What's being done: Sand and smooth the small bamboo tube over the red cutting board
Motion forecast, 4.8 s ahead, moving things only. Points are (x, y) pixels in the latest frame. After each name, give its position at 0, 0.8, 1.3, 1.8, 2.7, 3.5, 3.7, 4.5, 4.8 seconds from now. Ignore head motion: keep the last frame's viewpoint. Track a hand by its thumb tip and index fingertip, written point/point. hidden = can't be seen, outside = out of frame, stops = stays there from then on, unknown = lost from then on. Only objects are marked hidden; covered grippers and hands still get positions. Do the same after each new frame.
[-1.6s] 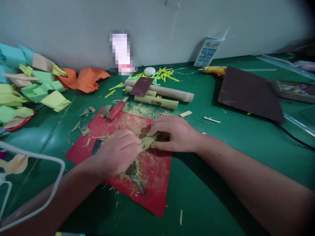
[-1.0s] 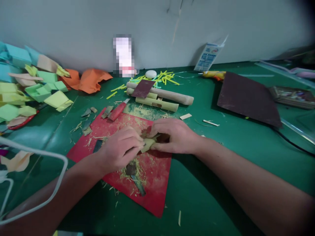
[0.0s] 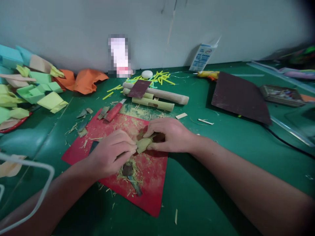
small folded sandpaper scrap: (135, 152) (135, 151) (144, 141) (135, 152) hidden (135, 150) (142, 141) hidden hidden

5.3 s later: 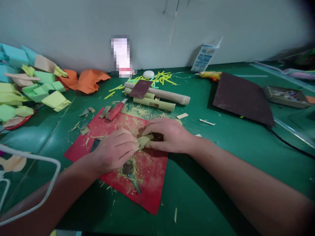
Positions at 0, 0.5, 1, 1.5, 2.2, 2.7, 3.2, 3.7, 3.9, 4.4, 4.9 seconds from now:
small folded sandpaper scrap: (139, 147) (138, 139) (137, 132) (135, 139) (135, 145) (136, 148) (135, 144) (141, 144) (137, 148) (143, 143) (140, 146)
left hand: (135, 149)/(139, 150) (139, 144)/(141, 147) (137, 130)/(136, 134) (136, 134)/(135, 135) (133, 138)/(138, 140) (134, 143)/(140, 142) (137, 145)/(140, 141) (138, 146)/(142, 146) stops

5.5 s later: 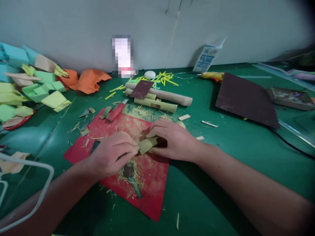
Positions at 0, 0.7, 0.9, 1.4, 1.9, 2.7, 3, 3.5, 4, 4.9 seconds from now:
small folded sandpaper scrap: (138, 151) (138, 153) (145, 144) (142, 149) (141, 148) (139, 148) (140, 146) stops
left hand: (139, 148)/(143, 150) (141, 148)/(144, 150) (141, 147)/(144, 150) (138, 152)/(143, 152) (140, 149)/(145, 150) (135, 150)/(139, 145) (137, 149)/(144, 144) (136, 152)/(142, 146) (138, 150)/(145, 143) (140, 147)/(143, 141)

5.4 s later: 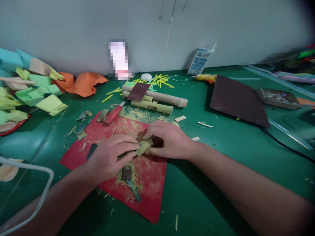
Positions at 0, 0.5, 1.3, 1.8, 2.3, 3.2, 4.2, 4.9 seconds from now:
left hand: (135, 151)/(141, 147) (136, 149)/(140, 148) (138, 149)/(143, 151) (138, 150)/(143, 152) (139, 151)/(144, 153) (141, 151)/(142, 148) (138, 144)/(140, 143) (137, 147)/(141, 146)

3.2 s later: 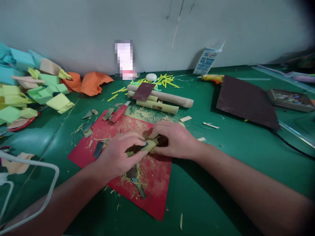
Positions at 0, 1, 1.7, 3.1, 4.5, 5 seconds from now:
small green bamboo tube: (151, 144) (150, 144) (151, 143) (153, 144) (160, 146) (162, 145)
small folded sandpaper scrap: (145, 146) (145, 143) (145, 143) (151, 144) (154, 155) (159, 149)
left hand: (146, 150)/(148, 146) (143, 142)/(145, 141) (142, 145)/(146, 144) (142, 155)/(154, 145) (144, 174)/(159, 155) (150, 174)/(161, 156)
right hand: (150, 149)/(154, 141) (150, 148)/(154, 141) (149, 149)/(153, 140) (152, 149)/(157, 140) (165, 146)/(161, 144) (166, 146)/(162, 144)

